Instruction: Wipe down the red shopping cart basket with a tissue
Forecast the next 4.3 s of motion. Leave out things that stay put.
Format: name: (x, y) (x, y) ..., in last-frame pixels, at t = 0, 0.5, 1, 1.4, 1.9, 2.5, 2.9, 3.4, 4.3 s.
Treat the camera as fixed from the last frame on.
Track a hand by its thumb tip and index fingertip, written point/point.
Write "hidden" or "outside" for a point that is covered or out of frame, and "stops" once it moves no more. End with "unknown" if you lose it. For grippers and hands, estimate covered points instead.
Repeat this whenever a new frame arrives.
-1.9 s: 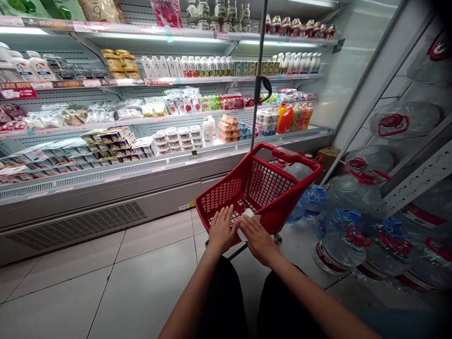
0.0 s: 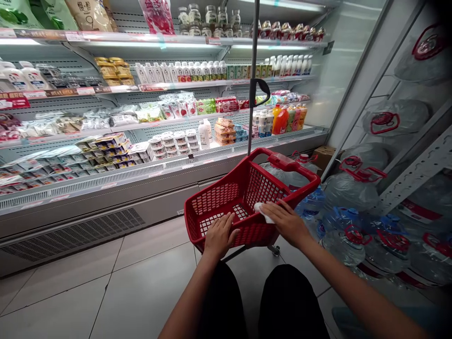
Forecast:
red shopping cart: (246, 202) (239, 204) (222, 201) (212, 206) (209, 205) (222, 200) (231, 197) (235, 194) (233, 190)
white tissue: (263, 211) (318, 167) (265, 210) (257, 210) (250, 208) (281, 190) (257, 188) (269, 180) (279, 170)
left hand: (238, 229)/(236, 214) (217, 220)/(221, 210) (240, 209)/(245, 201) (225, 214)/(232, 202) (231, 213)/(236, 197) (230, 206)/(239, 194) (253, 213)/(259, 208) (242, 216)/(254, 209) (252, 208)/(246, 191)
right hand: (275, 219)/(259, 207) (329, 181)/(326, 163) (278, 227)/(261, 215) (269, 226)/(253, 215) (268, 216)/(254, 211) (302, 199)/(292, 184) (264, 202)/(250, 196) (276, 197)/(262, 187) (284, 179)/(272, 175)

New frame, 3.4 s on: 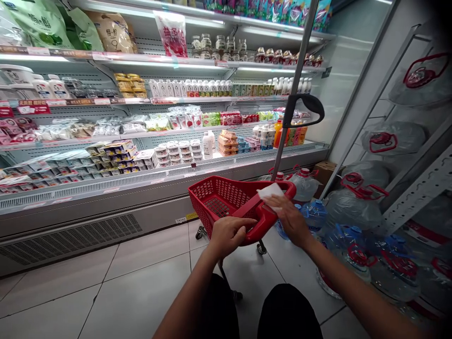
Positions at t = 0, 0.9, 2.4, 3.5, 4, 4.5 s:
red shopping cart: (237, 205) (235, 200) (230, 208) (255, 207) (255, 206) (253, 203)
white tissue: (270, 193) (280, 184) (282, 205) (256, 224) (266, 214) (265, 213)
left hand: (243, 228)/(255, 221) (253, 220)/(247, 203) (242, 220)/(239, 205) (244, 240)/(242, 227) (228, 236)/(229, 228) (241, 239)/(240, 225)
right hand: (277, 210)/(264, 199) (285, 192)/(273, 188) (278, 224)/(272, 205) (254, 238)/(244, 225) (262, 228)/(254, 213) (260, 226)/(253, 213)

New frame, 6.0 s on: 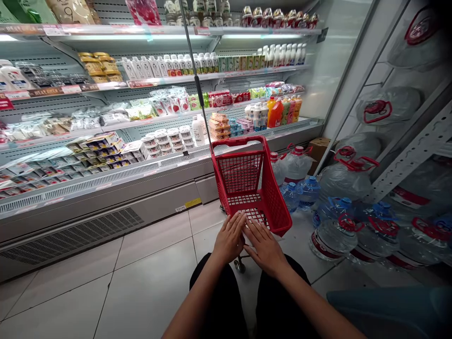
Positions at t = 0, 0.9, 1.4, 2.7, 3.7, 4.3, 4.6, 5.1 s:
red shopping cart: (249, 186) (238, 188) (236, 194) (246, 197) (250, 194) stops
white tissue: (274, 207) (283, 205) (283, 208) (270, 212) (238, 206) (247, 208) (276, 208) (245, 208)
left hand: (239, 238)/(248, 216) (269, 256)/(272, 227) (240, 224)/(243, 198) (234, 221)/(239, 196) (232, 220)/(238, 196) (234, 213)/(232, 193) stops
right hand: (247, 245)/(243, 225) (281, 221)/(276, 206) (288, 223)/(281, 210) (256, 219)/(252, 204) (240, 210)/(235, 206) (248, 209)/(245, 208) (274, 211)/(269, 208) (246, 213)/(245, 196)

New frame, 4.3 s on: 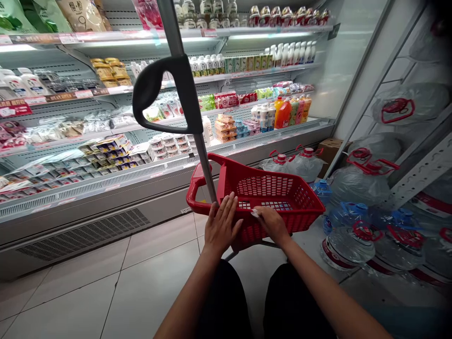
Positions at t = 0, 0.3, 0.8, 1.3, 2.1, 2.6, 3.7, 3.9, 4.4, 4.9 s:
red shopping cart: (257, 200) (257, 200) (256, 197) (255, 200) (250, 197) (250, 196) (237, 194) stops
white tissue: (255, 213) (286, 214) (252, 214) (308, 207) (313, 213) (291, 211) (280, 215) (262, 240) (280, 227) (254, 245)
left hand: (241, 219)/(239, 198) (242, 219)/(237, 199) (240, 220)/(240, 199) (240, 221)/(242, 199) (243, 223)/(247, 200) (248, 225)/(259, 204) (244, 222)/(234, 205) (243, 223)/(236, 204) (231, 222)/(232, 204) (241, 235)/(233, 214)
right hand: (256, 215)/(252, 213) (283, 217)/(278, 213) (254, 218)/(253, 201) (300, 219)/(297, 202) (308, 221)/(303, 205) (287, 221)/(279, 207) (284, 230)/(274, 216) (262, 254)/(250, 236) (283, 241)/(270, 227) (266, 252)/(247, 240)

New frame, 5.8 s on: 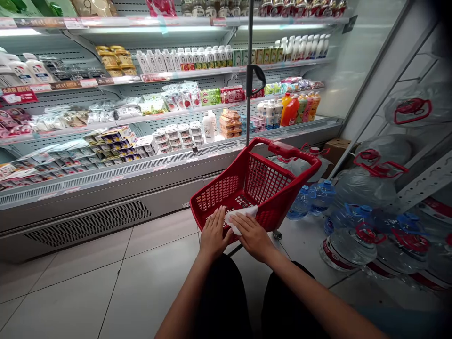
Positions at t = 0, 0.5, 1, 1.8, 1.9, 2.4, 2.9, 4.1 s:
red shopping cart: (252, 193) (253, 198) (249, 192) (238, 189) (239, 190) (246, 185) stops
white tissue: (240, 218) (303, 188) (262, 193) (256, 207) (259, 216) (256, 233) (260, 236) (244, 222)
left hand: (232, 229)/(225, 208) (226, 227)/(218, 208) (232, 225)/(223, 205) (232, 234)/(227, 207) (237, 233)/(231, 207) (250, 236)/(252, 214) (251, 228)/(251, 236) (230, 209)/(228, 209)
right hand: (241, 234)/(229, 218) (302, 206)/(294, 188) (258, 208)/(251, 195) (256, 225)/(249, 210) (254, 236)/(246, 220) (257, 240)/(247, 229) (272, 222)/(269, 215) (274, 221)/(266, 219)

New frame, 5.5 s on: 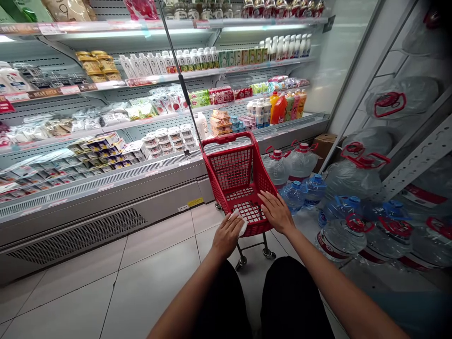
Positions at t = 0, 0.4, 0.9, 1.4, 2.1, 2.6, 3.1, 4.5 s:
red shopping cart: (239, 184) (242, 186) (243, 189) (238, 195) (226, 207) (225, 209) (236, 200) (244, 192)
white tissue: (240, 223) (256, 233) (256, 220) (246, 213) (212, 225) (196, 226) (191, 200) (236, 205)
left hand: (237, 228)/(245, 220) (251, 242)/(261, 230) (257, 220)/(257, 217) (237, 225)/(249, 214) (209, 238)/(218, 215) (196, 241)/(204, 218) (198, 213)/(202, 195) (237, 217)/(243, 202)
right hand: (263, 206)/(257, 193) (263, 211)/(268, 195) (280, 208)/(282, 190) (275, 208)/(280, 192) (270, 213)/(271, 197) (274, 215)/(273, 199) (273, 211)/(273, 198) (276, 206)/(277, 192)

